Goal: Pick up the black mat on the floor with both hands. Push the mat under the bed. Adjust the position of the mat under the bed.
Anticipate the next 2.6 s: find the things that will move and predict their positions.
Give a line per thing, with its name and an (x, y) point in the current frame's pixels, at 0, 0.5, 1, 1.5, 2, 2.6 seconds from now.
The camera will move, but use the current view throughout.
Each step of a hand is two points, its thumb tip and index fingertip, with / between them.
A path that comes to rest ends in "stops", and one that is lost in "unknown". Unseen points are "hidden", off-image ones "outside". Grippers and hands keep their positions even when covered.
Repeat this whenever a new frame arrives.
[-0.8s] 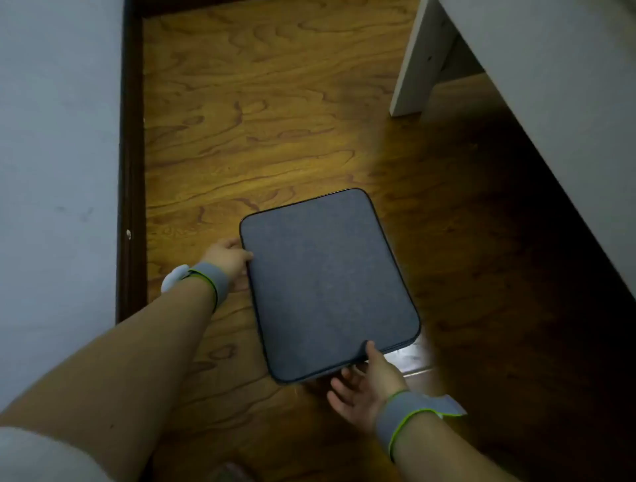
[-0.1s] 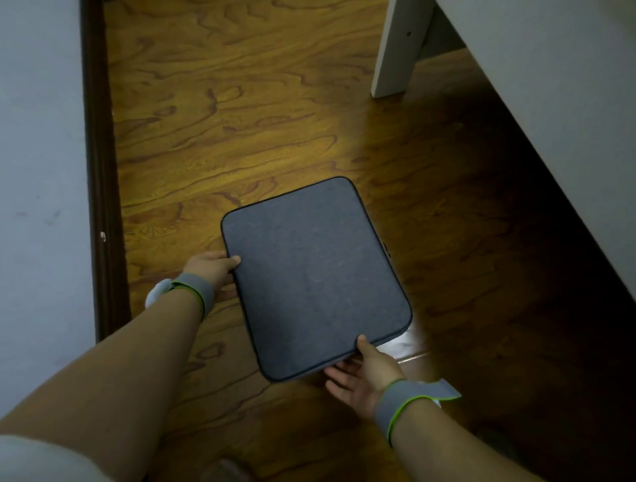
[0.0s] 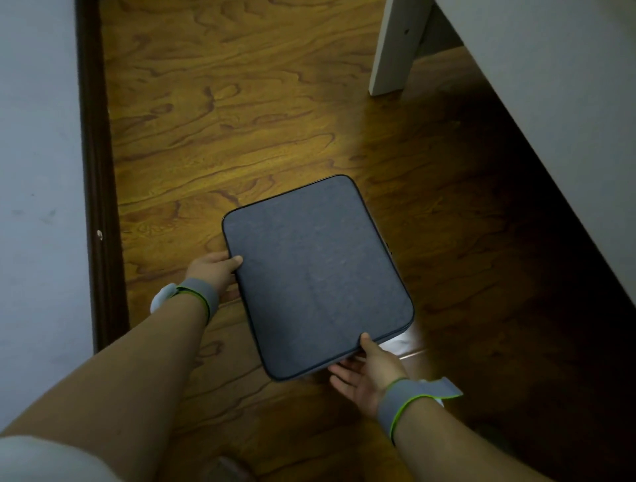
black rectangular padded mat: (316, 275) (355, 277) (397, 279) (444, 277) (456, 269) (491, 258)
left hand: (243, 260)/(243, 256) (280, 263)/(282, 258) (324, 264)/(319, 259) (372, 263)/(363, 259) (386, 254)/(376, 251) (428, 235)/(429, 242)
right hand: (361, 336)/(348, 346) (400, 339)/(391, 348) (447, 341)/(431, 354) (486, 346)/(468, 356) (504, 338)/(453, 354) (525, 343)/(479, 340)

